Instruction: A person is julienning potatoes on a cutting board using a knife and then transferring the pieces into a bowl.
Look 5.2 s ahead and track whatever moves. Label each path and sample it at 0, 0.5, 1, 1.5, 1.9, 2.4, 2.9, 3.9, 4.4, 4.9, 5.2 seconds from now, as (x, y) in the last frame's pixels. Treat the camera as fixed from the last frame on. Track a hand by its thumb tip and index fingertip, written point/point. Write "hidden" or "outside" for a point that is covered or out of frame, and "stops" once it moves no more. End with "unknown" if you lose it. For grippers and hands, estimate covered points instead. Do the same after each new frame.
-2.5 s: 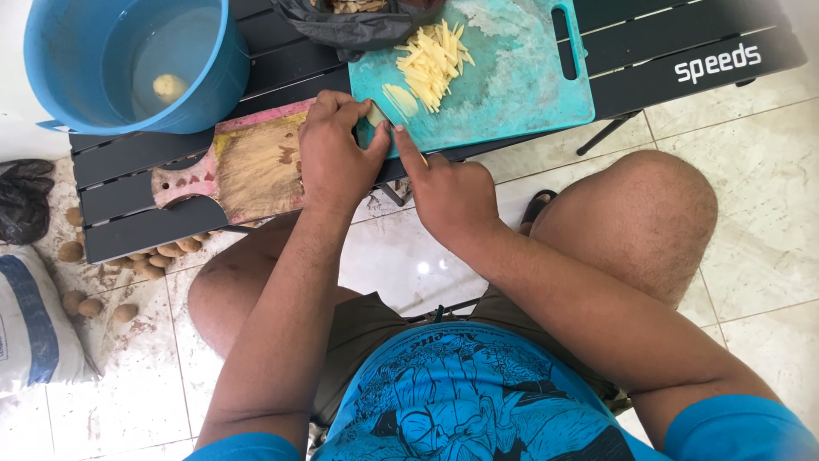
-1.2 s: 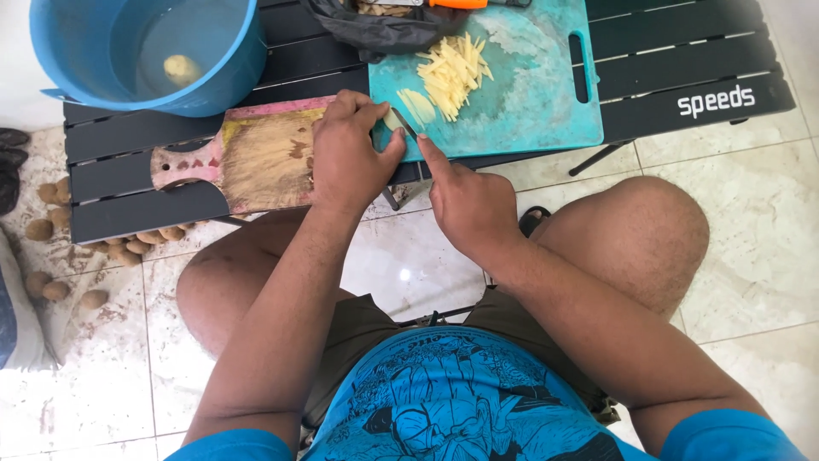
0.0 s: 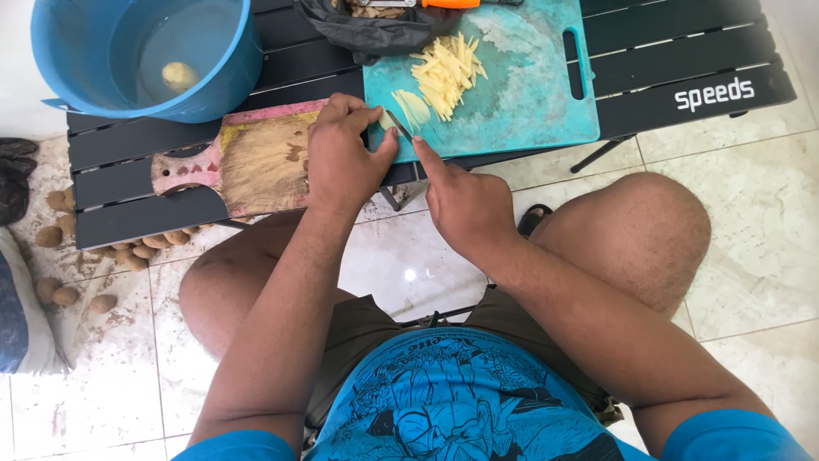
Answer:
knife with orange handle: (408, 134) (401, 131) (422, 112) (425, 130) (408, 138) (402, 134) (402, 122) (398, 133) (406, 127) (405, 137) (405, 139)
right hand: (439, 181)/(420, 142) (428, 180)/(410, 138) (444, 162)/(433, 118) (450, 173)/(434, 133) (438, 179)/(418, 142) (431, 182)/(410, 140) (425, 167)/(410, 123) (427, 183)/(408, 142) (428, 169)/(415, 131) (433, 183)/(417, 145) (430, 186)/(413, 145)

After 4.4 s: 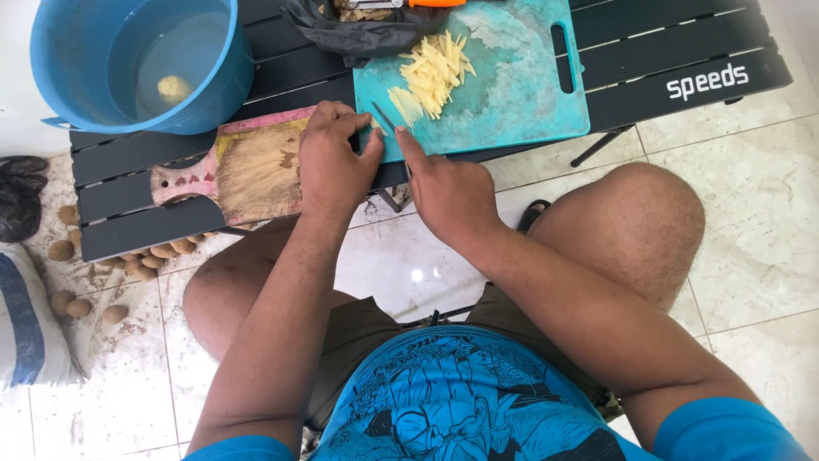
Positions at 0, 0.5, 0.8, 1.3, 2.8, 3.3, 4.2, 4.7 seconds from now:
right hand: (418, 170)/(403, 133) (423, 183)/(406, 146) (422, 186)/(403, 147) (417, 185)/(398, 144) (415, 178)/(397, 140) (423, 179)/(406, 142) (416, 172)/(400, 133) (422, 182)/(405, 144)

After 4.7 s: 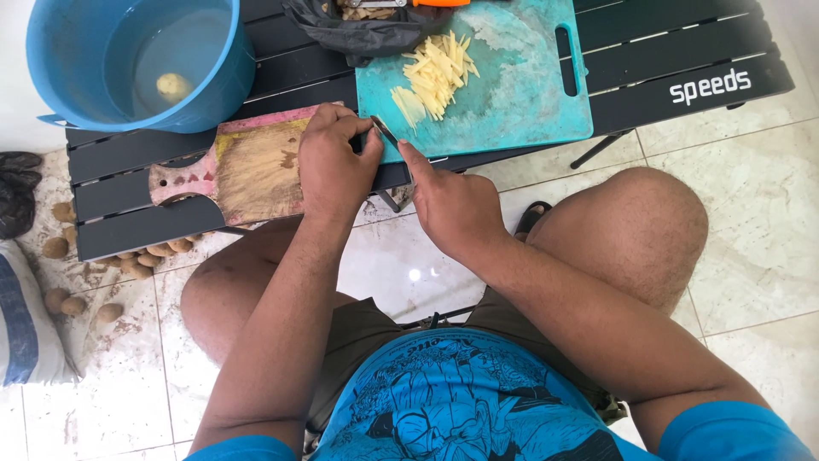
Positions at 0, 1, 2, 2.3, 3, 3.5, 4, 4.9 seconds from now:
knife with orange handle: (395, 142) (427, 138) (443, 127) (428, 133) (422, 153) (437, 137) (428, 133) (422, 153)
left hand: (374, 132)/(372, 122) (375, 133)/(376, 125) (379, 137)/(377, 124) (392, 143)/(381, 96) (386, 143)/(394, 108) (380, 146)/(386, 104) (381, 149)/(380, 102) (383, 147)/(385, 112)
right hand: (425, 184)/(408, 145) (442, 162)/(428, 125) (458, 150)/(445, 114) (443, 159)/(425, 125) (436, 175)/(422, 152) (450, 154)/(442, 141) (440, 151)/(436, 142) (432, 178)/(425, 154)

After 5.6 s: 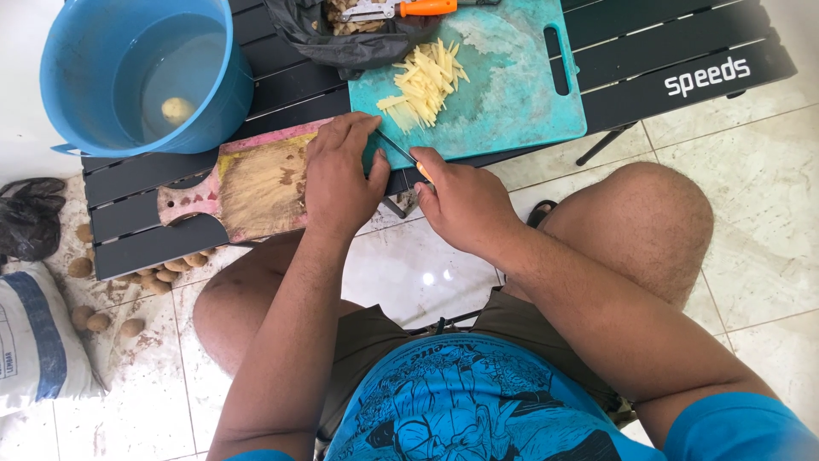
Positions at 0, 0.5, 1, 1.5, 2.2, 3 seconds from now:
knife with orange handle: (415, 161) (415, 162) (415, 162) (415, 163) (490, 80) (579, 38)
left hand: (376, 152)/(378, 122) (378, 155)/(379, 123) (378, 152)/(379, 123) (378, 153)/(379, 124) (381, 151)/(366, 103) (402, 80)/(409, 56)
right hand: (424, 183)/(417, 158) (423, 184)/(416, 158) (423, 186)/(416, 158) (422, 187)/(415, 159) (495, 109)/(493, 99) (569, 56)/(593, 66)

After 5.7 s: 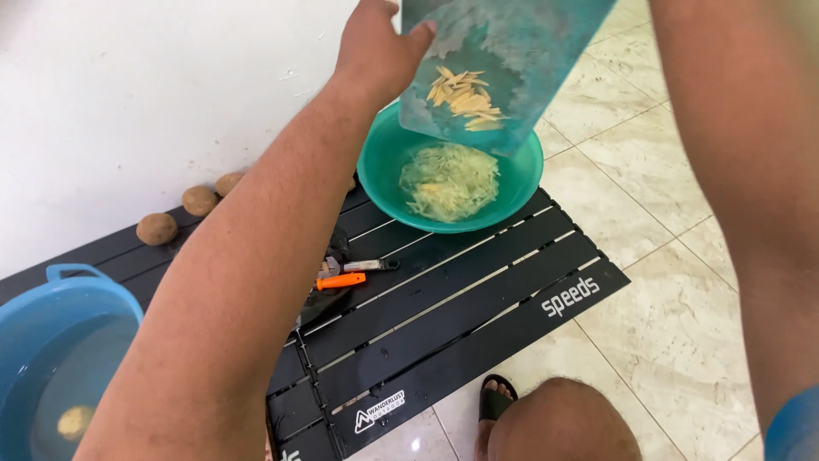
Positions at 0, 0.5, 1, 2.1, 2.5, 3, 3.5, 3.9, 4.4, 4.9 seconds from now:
teal plastic cutting board: (502, 49) (472, 49) (445, 51) (450, 56) (452, 59) (452, 62) (459, 67) stops
knife with orange handle: hidden hidden (522, 66) (484, 27) (486, 71) (482, 110) (509, 70) (502, 104) (496, 133) (516, 115)
pile of julienned potato strips: (463, 99) (451, 102) (439, 101) (446, 101) (451, 105) (455, 109) (462, 117) (464, 122) (472, 143) (477, 140)
left hand: (431, 23)/outside (407, 19)/(410, 2) (378, 19)/(383, 26) (385, 11)/(392, 16) (386, 12)/(395, 13) (385, 15)/(388, 31) (393, 18)/(398, 28) (392, 19)/(399, 25) (389, 15)/(398, 17) (387, 18)/(392, 27)

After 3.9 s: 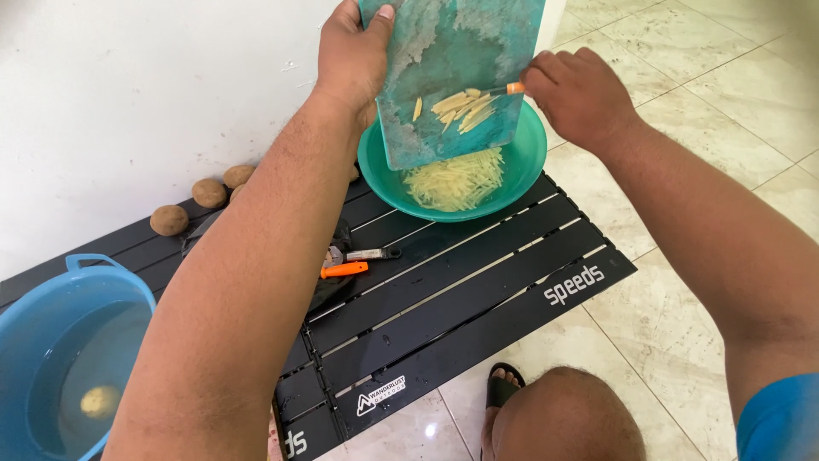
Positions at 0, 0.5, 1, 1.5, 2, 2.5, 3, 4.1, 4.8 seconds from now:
teal plastic cutting board: (453, 54) (451, 50) (450, 53) (450, 50) (453, 50) (451, 50) (456, 55) (404, 218) (400, 375)
knife with orange handle: (503, 90) (498, 120) (518, 100) (529, 103) (532, 119) (507, 119) (494, 68) (669, 211) (511, 315)
pile of julienned potato strips: (463, 109) (472, 130) (477, 127) (479, 132) (483, 133) (454, 177) stops
left hand: (386, 6)/(393, 12) (382, 2)/(392, 4) (380, 6)/(386, 14) outside/(378, 10) outside outside/(380, 7) (382, 2)/(387, 12) (383, 126)/(357, 68) (429, 301)/(438, 272)
right hand: (535, 85)/(535, 86) (534, 110)/(525, 112) (550, 95)/(549, 94) (560, 99)/(558, 97) (564, 117)/(562, 118) (535, 120)/(540, 117) (520, 70)/(523, 66) (686, 221)/(627, 233) (503, 343)/(508, 353)

